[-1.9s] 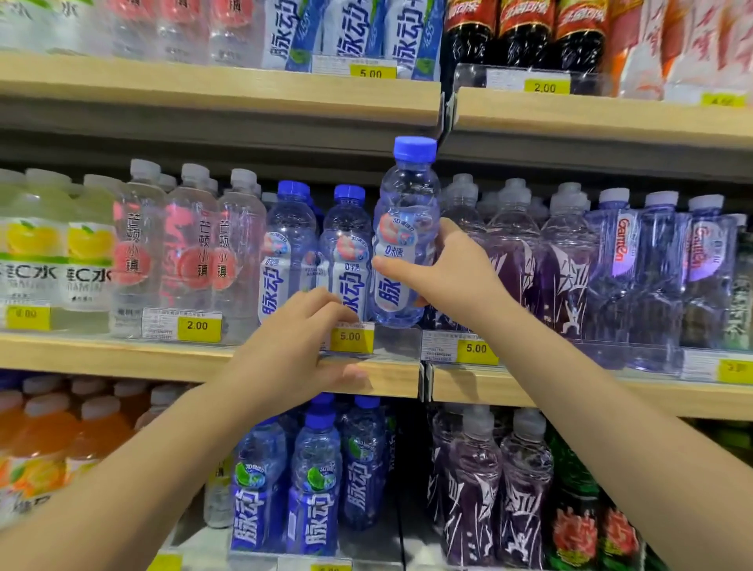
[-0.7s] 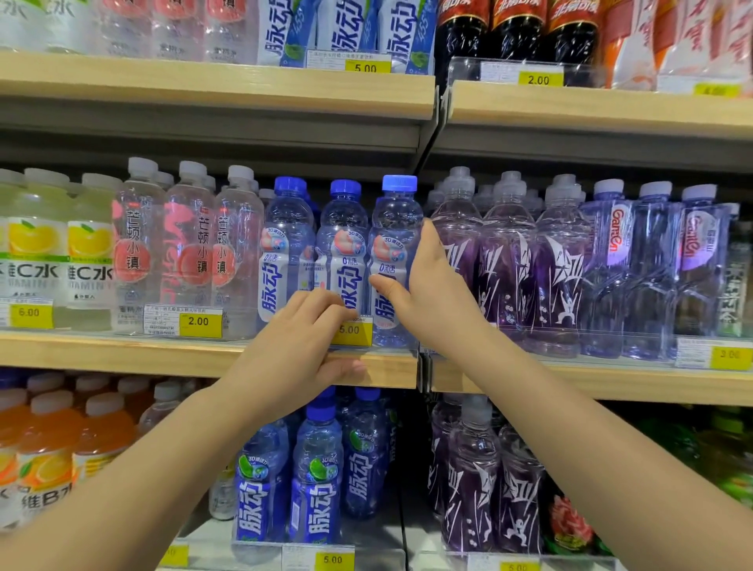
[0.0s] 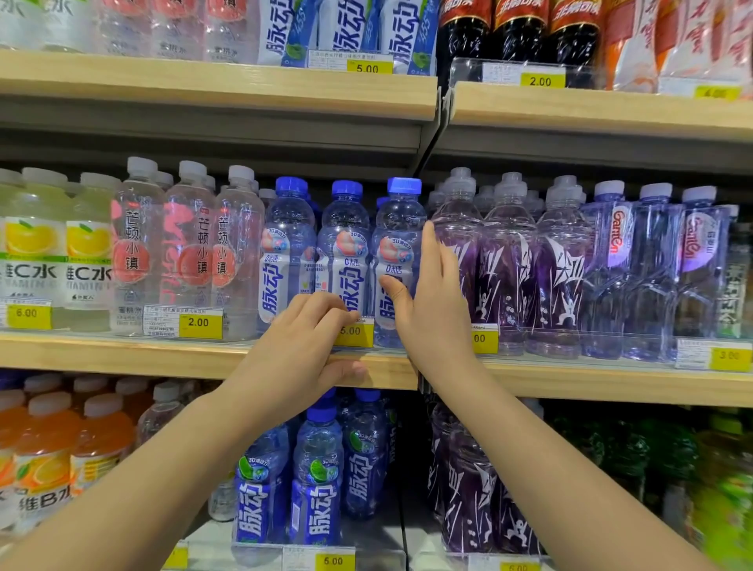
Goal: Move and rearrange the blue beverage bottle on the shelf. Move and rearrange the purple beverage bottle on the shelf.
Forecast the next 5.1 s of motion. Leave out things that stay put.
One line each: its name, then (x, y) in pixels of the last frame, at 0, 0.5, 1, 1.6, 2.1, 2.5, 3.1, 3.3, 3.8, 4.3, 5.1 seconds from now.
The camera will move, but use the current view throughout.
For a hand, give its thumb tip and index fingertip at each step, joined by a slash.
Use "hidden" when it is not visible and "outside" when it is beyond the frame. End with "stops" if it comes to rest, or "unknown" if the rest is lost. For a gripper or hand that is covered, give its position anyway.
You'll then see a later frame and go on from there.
blue peach-label Mizone bottle: (399, 261) (398, 267) (395, 278) stops
left hand: (366, 365)/(355, 311) (364, 365)/(352, 314) (368, 368)/(363, 317) outside/(550, 489) outside outside outside outside outside outside outside
right hand: (383, 274)/(430, 222) (401, 277)/(416, 247) (407, 341)/(419, 296) outside/(611, 516) outside outside outside outside outside outside outside

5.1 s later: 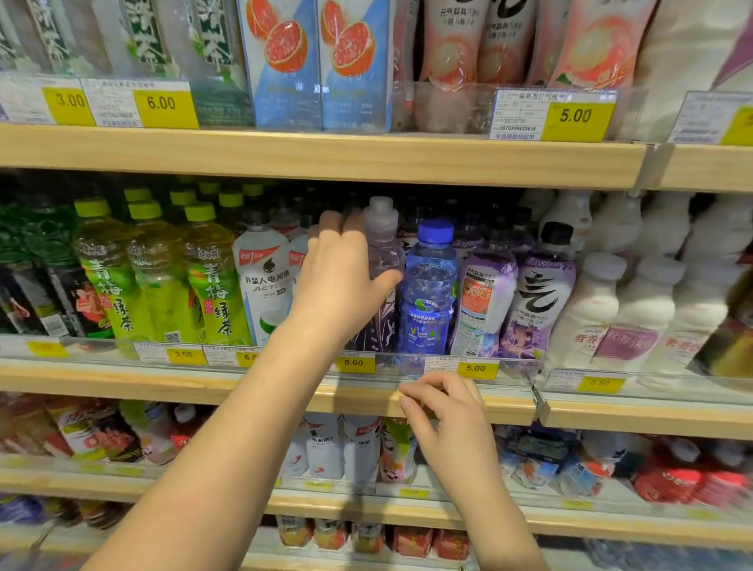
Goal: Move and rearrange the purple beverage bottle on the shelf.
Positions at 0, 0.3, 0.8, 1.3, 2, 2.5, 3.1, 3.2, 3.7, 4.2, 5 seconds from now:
purple sports drink bottle with white cap: (379, 283) (379, 283) (376, 289) (304, 266) (22, 339) outside outside outside outside outside outside
left hand: (400, 269)/(356, 241) (397, 272)/(357, 257) (399, 295)/(375, 253) (317, 249)/(281, 191) outside outside outside outside outside outside outside
right hand: (405, 400)/(401, 389) (405, 401)/(399, 389) (405, 399)/(400, 391) (408, 407)/(405, 396) (264, 413)/(269, 388) (114, 400)/(127, 381) outside/(2, 380) outside outside outside outside

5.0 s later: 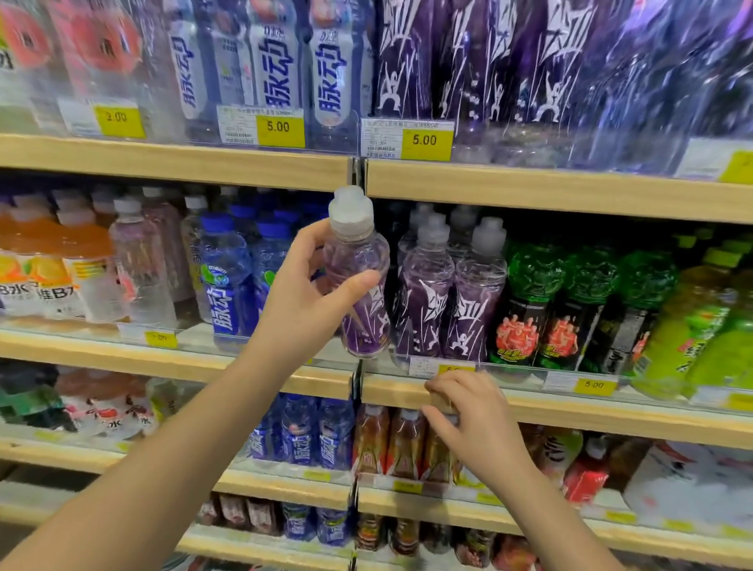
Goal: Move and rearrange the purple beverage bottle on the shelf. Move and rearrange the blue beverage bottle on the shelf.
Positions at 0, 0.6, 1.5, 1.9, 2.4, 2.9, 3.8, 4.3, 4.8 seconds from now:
purple sports drink bottle with white cap: (358, 276) (368, 286) (376, 289) stops
left hand: (373, 274)/(350, 227) (385, 277)/(360, 238) (385, 270)/(366, 236) (388, 298)/(367, 256) (414, 367)/(397, 302) (544, 437)/(538, 360) outside outside outside
right hand: (426, 407)/(426, 385) (426, 407)/(425, 381) (426, 408)/(426, 382) (426, 406)/(426, 380) (465, 390)/(464, 339) (604, 439)/(611, 378) outside outside outside

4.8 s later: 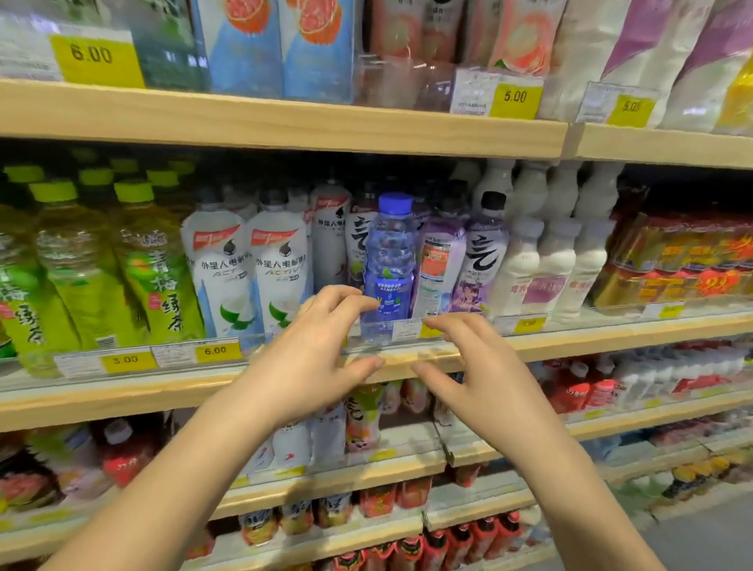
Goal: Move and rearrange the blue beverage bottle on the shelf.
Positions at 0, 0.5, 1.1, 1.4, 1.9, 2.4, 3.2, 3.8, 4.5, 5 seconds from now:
blue lime-label Mizone bottle: (389, 266) (389, 266) (386, 264) (384, 266) (390, 239) (344, 257) outside outside outside outside
left hand: (386, 358)/(382, 296) (424, 304)/(370, 241) (425, 267)/(373, 260) (417, 266)/(378, 248) (427, 260)/(396, 210) (384, 263)/(336, 215) outside outside outside unknown
right hand: (417, 363)/(424, 313) (439, 369)/(429, 329) (427, 378)/(421, 351) (426, 376)/(421, 352) (425, 382)/(422, 356) (406, 383)/(401, 366) (265, 417)/(260, 385) (57, 446)/(50, 412) outside outside

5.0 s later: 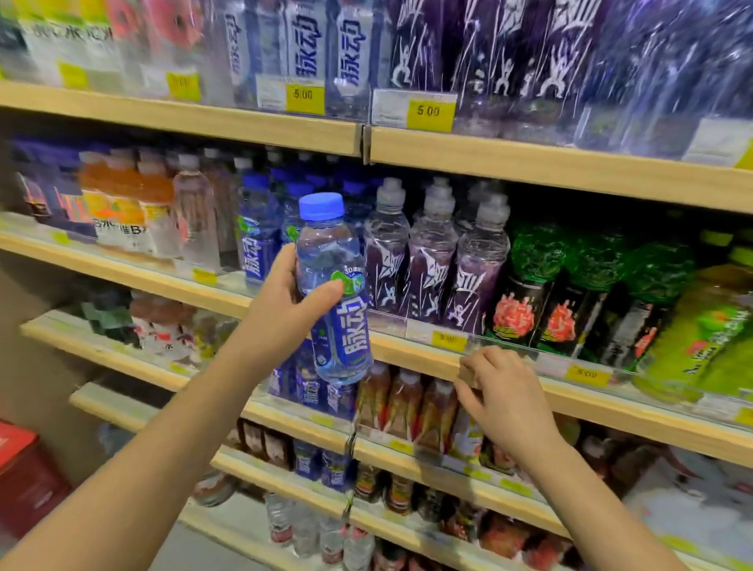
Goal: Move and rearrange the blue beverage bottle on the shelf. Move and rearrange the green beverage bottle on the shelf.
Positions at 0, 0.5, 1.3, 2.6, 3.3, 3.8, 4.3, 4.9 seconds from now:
blue lime-label Mizone bottle: (334, 291) (312, 263) (324, 229) (343, 251) (338, 254) stops
left hand: (341, 280)/(335, 248) (316, 234)/(313, 209) (325, 209)/(324, 180) (338, 232)/(330, 183) (340, 301)/(339, 248) (378, 375)/(380, 329) (451, 468)/(456, 406) (536, 556)/(532, 483)
right hand: (460, 383)/(465, 369) (406, 368)/(413, 352) (393, 372)/(404, 349) (396, 379)/(405, 346) (400, 365)/(407, 346) (429, 390)/(437, 362) (505, 490)/(517, 448) (603, 545)/(616, 501)

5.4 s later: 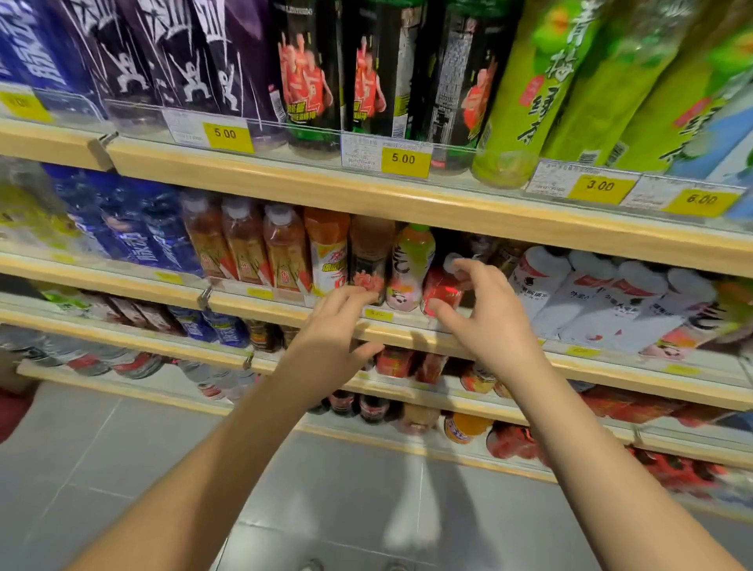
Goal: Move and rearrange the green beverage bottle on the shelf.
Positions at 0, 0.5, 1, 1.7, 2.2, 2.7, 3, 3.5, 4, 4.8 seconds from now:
green and pink bottle with green cap: (409, 268) (409, 268) (410, 265) (424, 282) (521, 310) (693, 352) outside outside outside outside
left hand: (380, 344)/(377, 294) (365, 339)/(378, 304) (358, 335)/(376, 309) (368, 341)/(372, 309) (415, 358)/(422, 322) (507, 380)/(520, 343) (563, 382)/(582, 357) (621, 395)/(639, 372) (651, 391)/(670, 358) (641, 393)/(666, 355)
right hand: (432, 300)/(454, 260) (408, 265)/(435, 238) (396, 277)/(435, 227) (404, 300)/(433, 249) (500, 322)/(538, 278) (677, 362)/(709, 319) (746, 366)/outside outside outside outside

